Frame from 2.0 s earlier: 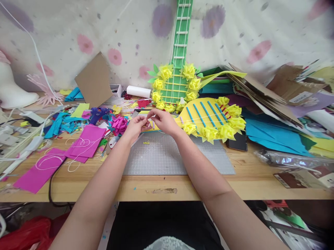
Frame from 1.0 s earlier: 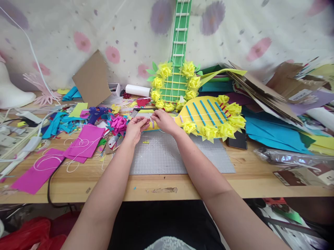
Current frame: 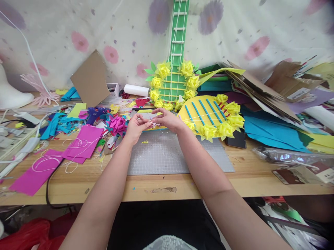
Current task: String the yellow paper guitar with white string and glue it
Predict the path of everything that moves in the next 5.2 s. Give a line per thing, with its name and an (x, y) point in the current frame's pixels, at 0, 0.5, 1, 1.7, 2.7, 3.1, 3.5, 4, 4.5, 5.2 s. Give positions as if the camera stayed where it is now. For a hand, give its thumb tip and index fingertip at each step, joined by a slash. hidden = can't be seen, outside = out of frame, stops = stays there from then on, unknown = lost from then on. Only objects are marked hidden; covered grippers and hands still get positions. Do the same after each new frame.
left hand: (152, 123)/(142, 119) (150, 119)/(134, 117) (148, 118)/(135, 118) (148, 119)/(139, 114) (148, 119)/(143, 120) (148, 122)/(145, 117) (147, 127)/(149, 118) (147, 122)/(144, 117) (146, 117)/(148, 118) (152, 118)/(148, 122)
right hand: (152, 121)/(152, 114) (151, 120)/(153, 115) (149, 120)/(148, 119) (153, 112)/(155, 113) (152, 110)/(155, 111) (154, 110)/(156, 112) (153, 110)/(156, 112) (153, 109)/(158, 111) (153, 108)/(157, 110) (149, 121)/(152, 120)

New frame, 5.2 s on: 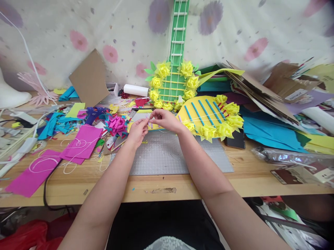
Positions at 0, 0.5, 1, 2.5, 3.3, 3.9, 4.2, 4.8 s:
right hand: (149, 121)/(152, 120) (151, 117)/(154, 121) (150, 115)/(153, 118) (150, 115)/(150, 113) (152, 119)/(154, 120) stops

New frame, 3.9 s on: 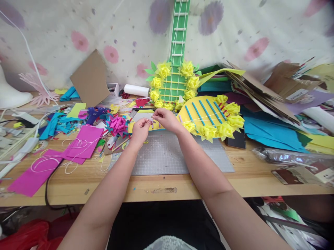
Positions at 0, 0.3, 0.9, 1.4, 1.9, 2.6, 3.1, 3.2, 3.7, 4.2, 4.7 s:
small pink paper stick: (152, 121) (153, 120) (152, 118) (148, 114) hidden hidden (150, 119) (150, 119) (147, 120) (148, 116) (145, 114)
left hand: (152, 121)/(151, 124) (152, 122)/(152, 126) (154, 120)/(146, 123) (149, 116)/(148, 118) (155, 123)/(153, 124) (152, 123)/(150, 125) (150, 122)/(150, 121) (150, 122)/(150, 121) (148, 122)/(147, 120) (150, 117)/(146, 122) (148, 117)/(145, 119)
right hand: (153, 117)/(155, 120) (153, 116)/(156, 118) (153, 116)/(156, 119) (153, 117)/(154, 119) (152, 116)/(151, 118) (151, 118)/(150, 120) (152, 117)/(152, 119) (152, 117)/(152, 119) (149, 120)/(149, 119) (150, 115)/(149, 116) (149, 119)/(145, 118)

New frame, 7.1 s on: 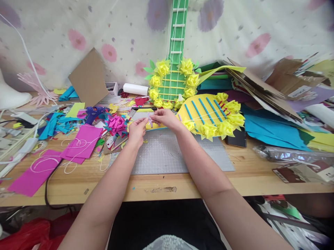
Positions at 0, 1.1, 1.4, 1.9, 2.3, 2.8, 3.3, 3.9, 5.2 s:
left hand: (150, 118)/(147, 119) (150, 117)/(147, 125) (151, 118)/(143, 124) (150, 120)/(138, 124) (149, 120)/(138, 125) (147, 119)/(140, 124) (150, 117)/(151, 119) (151, 119)/(151, 117) (149, 117)/(148, 122)
right hand: (149, 117)/(154, 121) (154, 111)/(157, 115) (149, 109)/(155, 115) (148, 112)/(155, 115) (148, 112)/(155, 115) (150, 110)/(156, 115) (153, 109)/(156, 113) (152, 110)/(156, 115) (155, 108)/(159, 112)

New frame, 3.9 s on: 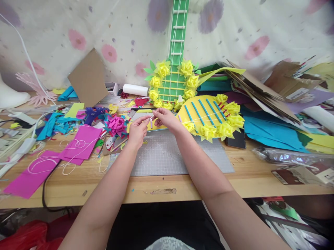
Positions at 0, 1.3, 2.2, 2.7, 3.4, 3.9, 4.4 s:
left hand: (151, 119)/(151, 118) (148, 118)/(148, 123) (152, 120)/(149, 125) (154, 125)/(152, 124) (150, 124)/(151, 124) (151, 123)/(152, 122) (149, 121)/(148, 122)
right hand: (152, 111)/(155, 115) (155, 109)/(159, 113) (154, 110)/(158, 114) (148, 120)/(153, 123) (148, 120)/(152, 123) (150, 117)/(154, 121) (152, 121)/(152, 118)

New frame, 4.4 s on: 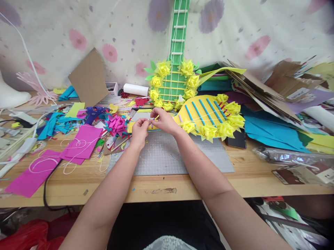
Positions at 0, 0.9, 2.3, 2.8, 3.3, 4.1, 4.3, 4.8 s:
small pink paper stick: (149, 122) (149, 121) (150, 123) (148, 126) (152, 122) (146, 116) (141, 114) (138, 116)
left hand: (150, 121)/(148, 122) (150, 120)/(146, 121) (152, 119)/(147, 122) (152, 122)/(141, 126) (153, 120)/(149, 124) (149, 117)/(148, 117) (145, 116)/(142, 114) (140, 115)/(138, 115)
right hand: (152, 121)/(152, 118) (160, 116)/(157, 112) (153, 114)/(156, 116) (152, 115)/(154, 116) (150, 115)/(153, 117) (155, 113)/(158, 115) (155, 115)/(155, 115) (160, 131)/(157, 120)

